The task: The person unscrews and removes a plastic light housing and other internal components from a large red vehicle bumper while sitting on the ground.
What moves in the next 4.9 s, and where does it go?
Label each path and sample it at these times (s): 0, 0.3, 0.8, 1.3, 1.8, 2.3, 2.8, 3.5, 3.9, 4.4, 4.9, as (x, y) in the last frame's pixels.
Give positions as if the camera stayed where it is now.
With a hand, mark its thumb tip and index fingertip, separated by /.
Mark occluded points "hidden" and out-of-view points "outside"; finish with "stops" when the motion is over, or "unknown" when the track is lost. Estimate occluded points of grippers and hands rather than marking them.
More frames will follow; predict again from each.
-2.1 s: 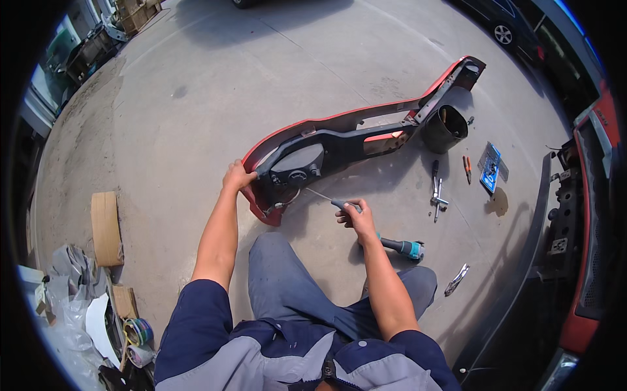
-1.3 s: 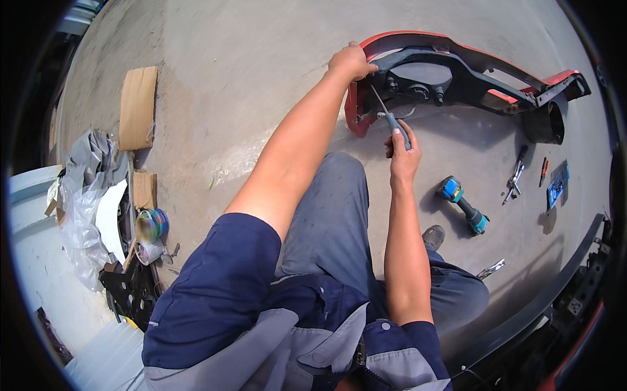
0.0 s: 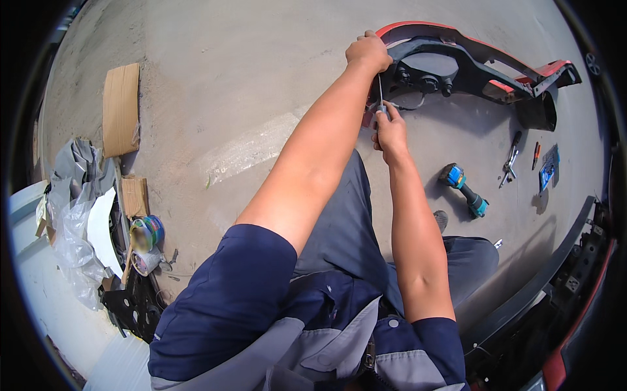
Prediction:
gray-handled screwdriver: (382, 108) (379, 110) (369, 104) (375, 105) (378, 110) (385, 114) (381, 113) (380, 113) (383, 113) (388, 113) (388, 114)
left hand: (390, 60)/(365, 40) (385, 61)/(360, 41) (379, 57)/(356, 40) (380, 59)/(359, 41) (377, 58)/(353, 40) (378, 59)/(355, 41) (379, 58)/(354, 39) (377, 58)/(352, 39) (380, 59)/(355, 39) (381, 59)/(354, 37) (389, 53)/(367, 35)
right hand: (376, 113)/(381, 103) (377, 115)/(379, 104) (365, 113)/(373, 95) (375, 113)/(377, 95) (384, 116)/(378, 99) (387, 121)/(389, 114) (390, 127)/(378, 118) (376, 126)/(385, 119) (391, 134)/(380, 123) (393, 132)/(389, 124) (388, 134)/(391, 126)

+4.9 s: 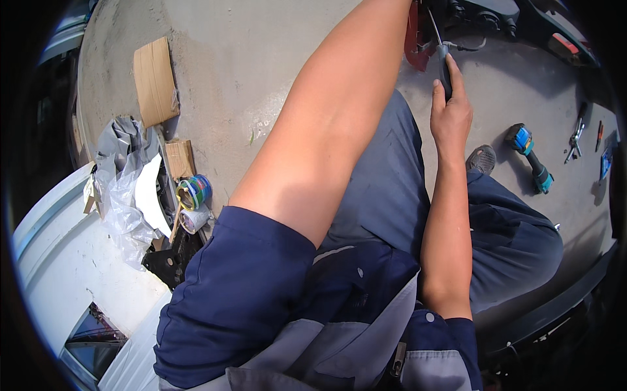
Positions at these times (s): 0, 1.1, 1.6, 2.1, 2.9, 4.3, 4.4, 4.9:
gray-handled screwdriver: (443, 54) (446, 50) (439, 51) (437, 55) (423, 59) hidden hidden (453, 134)
left hand: outside outside outside outside outside outside (427, 1)/outside outside
right hand: (445, 78)/(448, 69) (465, 65)/(455, 47) (439, 60)/(441, 53) (456, 72)/(435, 69) (433, 78)/(429, 72) (431, 32)/(419, 34) (427, 21)/(418, 25) (403, 20)/(405, 16)

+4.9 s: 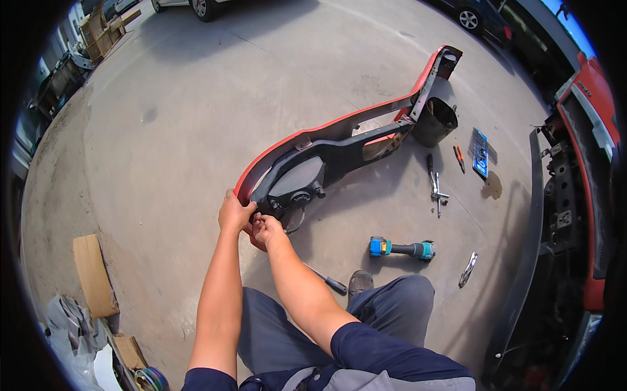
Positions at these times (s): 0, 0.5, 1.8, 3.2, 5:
red vehicle bumper with light housing: (338, 154) (336, 157) (335, 156) (336, 158) (317, 174)
right hand: (258, 216)/(257, 212) (253, 213)/(251, 213) (253, 213)/(246, 211) (257, 214)/(251, 212) (271, 208)/(268, 207)

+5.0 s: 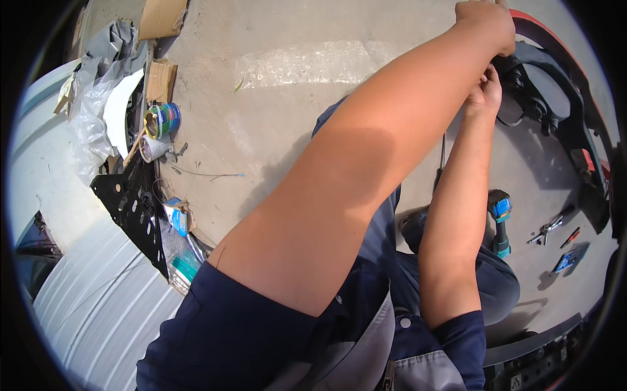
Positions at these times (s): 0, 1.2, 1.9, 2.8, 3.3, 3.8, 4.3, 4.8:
red vehicle bumper with light housing: (575, 122) (578, 124) (568, 102) (572, 111) (576, 119) (575, 115) (556, 102) (550, 103)
left hand: (493, 31)/outside (512, 40)/(505, 11) (495, 18)/(487, 2) (458, 48)/(460, 48) (474, 61)/(460, 53) (474, 63)/(463, 46) (469, 59)/(453, 43) (462, 71)/(446, 54)
right hand: (486, 59)/(486, 56) (518, 55)/(521, 29) (513, 48)/(507, 27) (483, 51)/(485, 36) (488, 55)/(489, 39) (483, 47)/(484, 39) (471, 35)/(466, 32) (468, 33)/(462, 25)

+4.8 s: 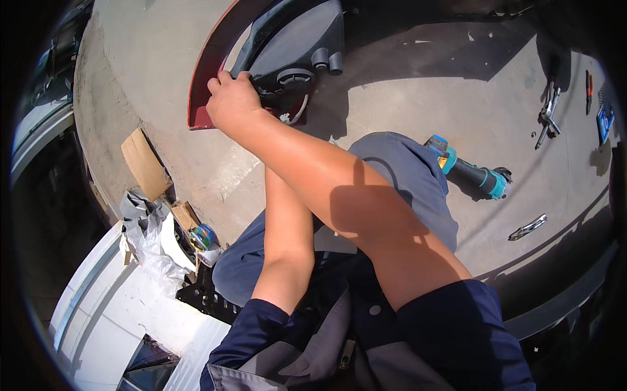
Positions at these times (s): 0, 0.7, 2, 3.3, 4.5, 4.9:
red vehicle bumper with light housing: (377, 10) (370, 1) (376, 1) outside outside outside
left hand: (266, 116)/(253, 116) (268, 96)/(256, 97) (267, 98)/(256, 98) (266, 103)/(255, 101) (269, 105)/(258, 102) (207, 135)/(209, 132)
right hand: (224, 111)/(224, 105) (230, 105)/(232, 102) (228, 105)/(232, 101) (227, 109)/(229, 105) (229, 101)/(232, 98) (240, 91)/(229, 85)

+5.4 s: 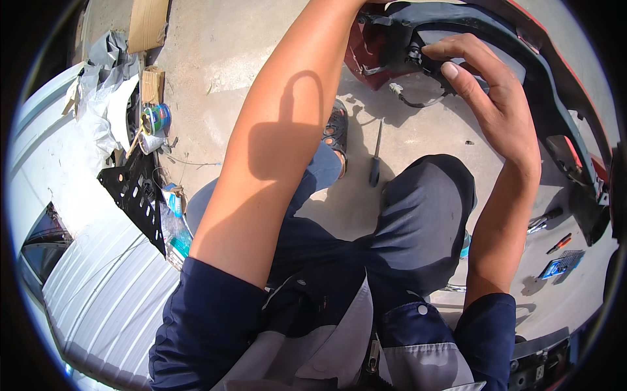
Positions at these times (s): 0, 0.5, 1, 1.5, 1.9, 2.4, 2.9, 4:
gray-handled screwdriver: (376, 156) (376, 156) (508, 165) (521, 150) (517, 152) (516, 152) (509, 149) (510, 150)
red vehicle bumper with light housing: (541, 78) (540, 95) (528, 89) (524, 85) (524, 85) (526, 87) (536, 94) (536, 94)
left hand: outside outside (409, 2)/outside (405, 2)/outside outside (405, 2)/outside (413, 7)/outside (413, 9)/outside
right hand: (442, 69)/(432, 54) (373, 174)/(370, 166) (476, 169)/(497, 153) (491, 151)/(503, 131) (488, 155)/(501, 134) (490, 154)/(499, 134) (493, 156)/(495, 132) (499, 160)/(500, 135)

